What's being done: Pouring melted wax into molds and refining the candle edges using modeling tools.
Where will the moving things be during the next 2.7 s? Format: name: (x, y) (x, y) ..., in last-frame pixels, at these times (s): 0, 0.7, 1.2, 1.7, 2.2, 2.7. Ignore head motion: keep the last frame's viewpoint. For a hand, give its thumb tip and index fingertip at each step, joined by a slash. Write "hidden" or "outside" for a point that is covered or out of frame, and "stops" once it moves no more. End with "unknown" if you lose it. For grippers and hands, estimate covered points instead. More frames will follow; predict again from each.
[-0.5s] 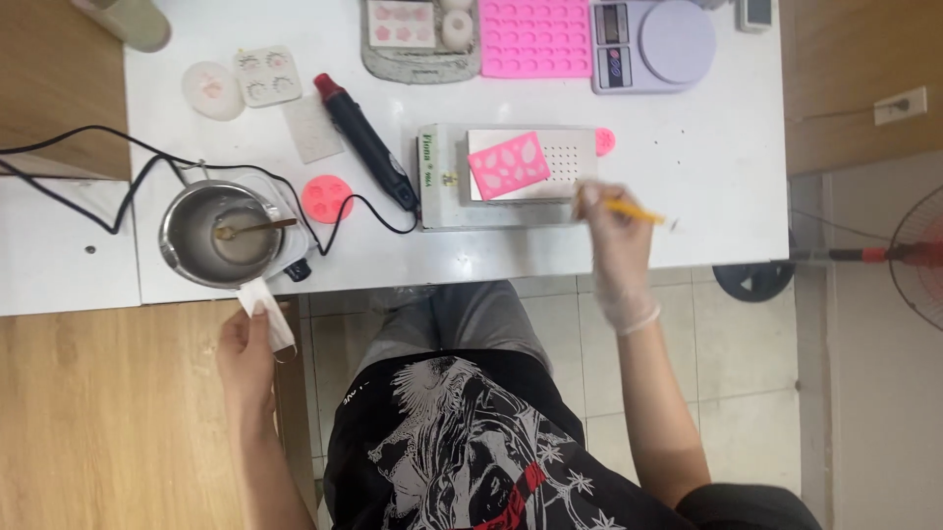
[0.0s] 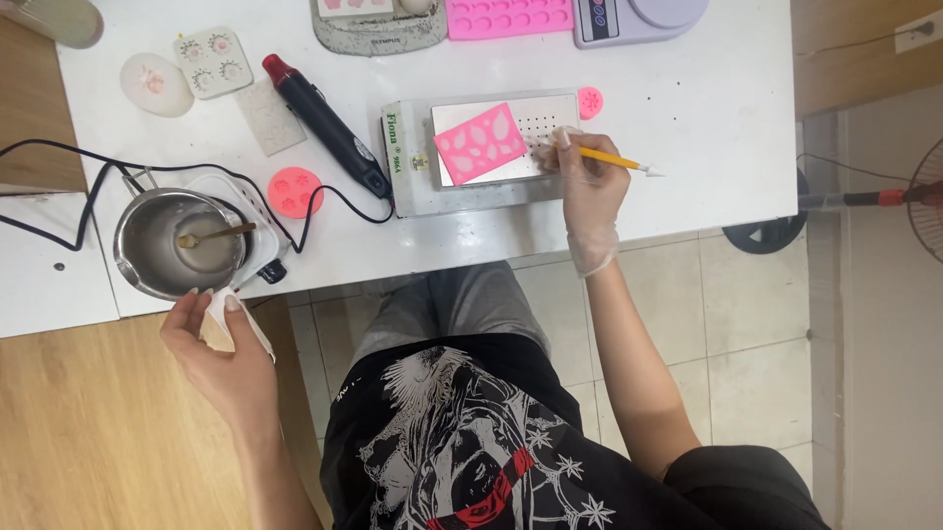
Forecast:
yellow modeling tool: (604, 156) (597, 157) (597, 162) (582, 175) (608, 184) (618, 190)
left hand: (232, 302)/(192, 297) (250, 301)/(209, 291) (258, 297)/(219, 284) (431, 244)/(403, 219) (509, 172)/(497, 153) (505, 167)/(493, 163)
right hand: (562, 138)/(559, 138) (554, 140)/(553, 137) (559, 142)/(557, 142) (547, 155)/(544, 156) (585, 156)/(573, 162) (595, 162)/(580, 169)

